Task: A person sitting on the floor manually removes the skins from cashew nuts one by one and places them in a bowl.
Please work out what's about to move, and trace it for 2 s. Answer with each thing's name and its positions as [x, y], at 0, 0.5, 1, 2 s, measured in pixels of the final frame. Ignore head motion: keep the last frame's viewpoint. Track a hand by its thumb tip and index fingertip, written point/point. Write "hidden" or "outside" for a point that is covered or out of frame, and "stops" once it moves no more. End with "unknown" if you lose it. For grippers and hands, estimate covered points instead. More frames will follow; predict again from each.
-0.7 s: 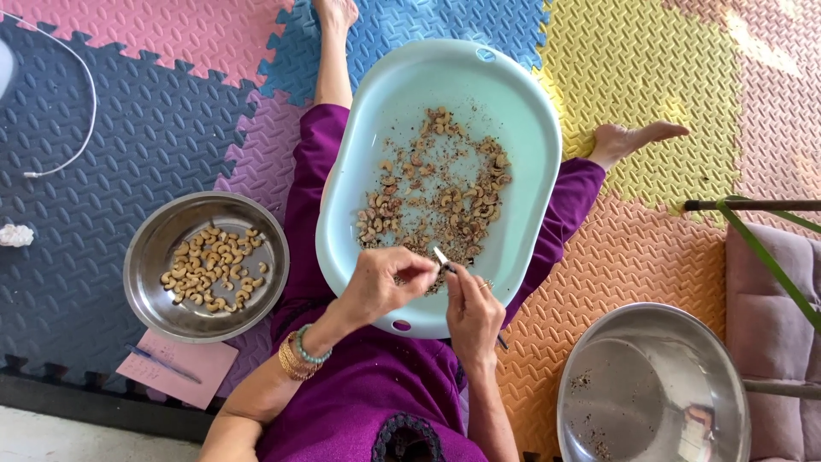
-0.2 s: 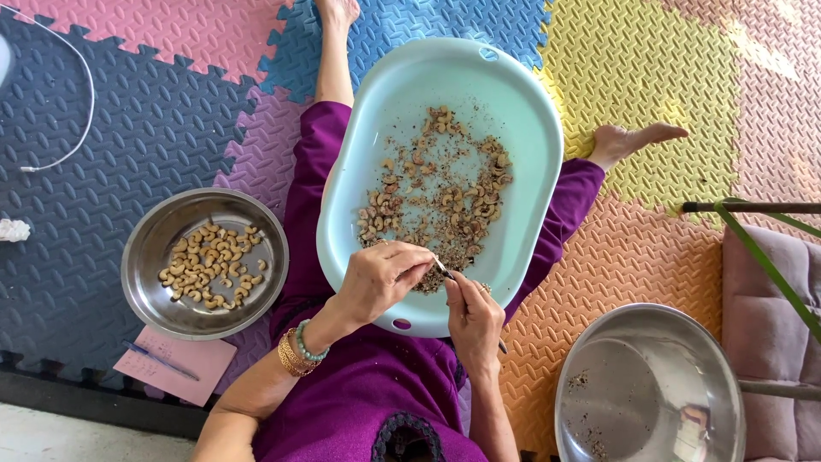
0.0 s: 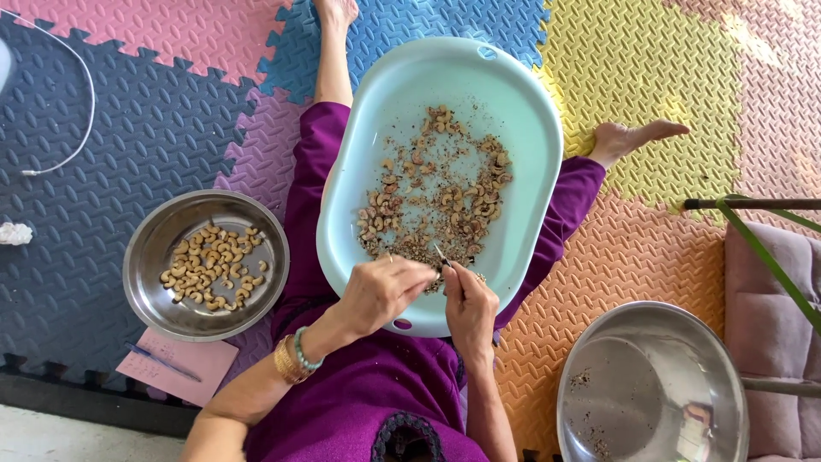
small knife with dark handle: [446, 263] [491, 257] [498, 255] [470, 262]
left hand: [426, 278]/[433, 277] [342, 227]/[350, 213] [468, 194]/[474, 196] [461, 264]/[471, 240]
right hand: [449, 269]/[445, 265] [493, 266]/[482, 258] [499, 265]/[487, 258] [474, 274]/[463, 266]

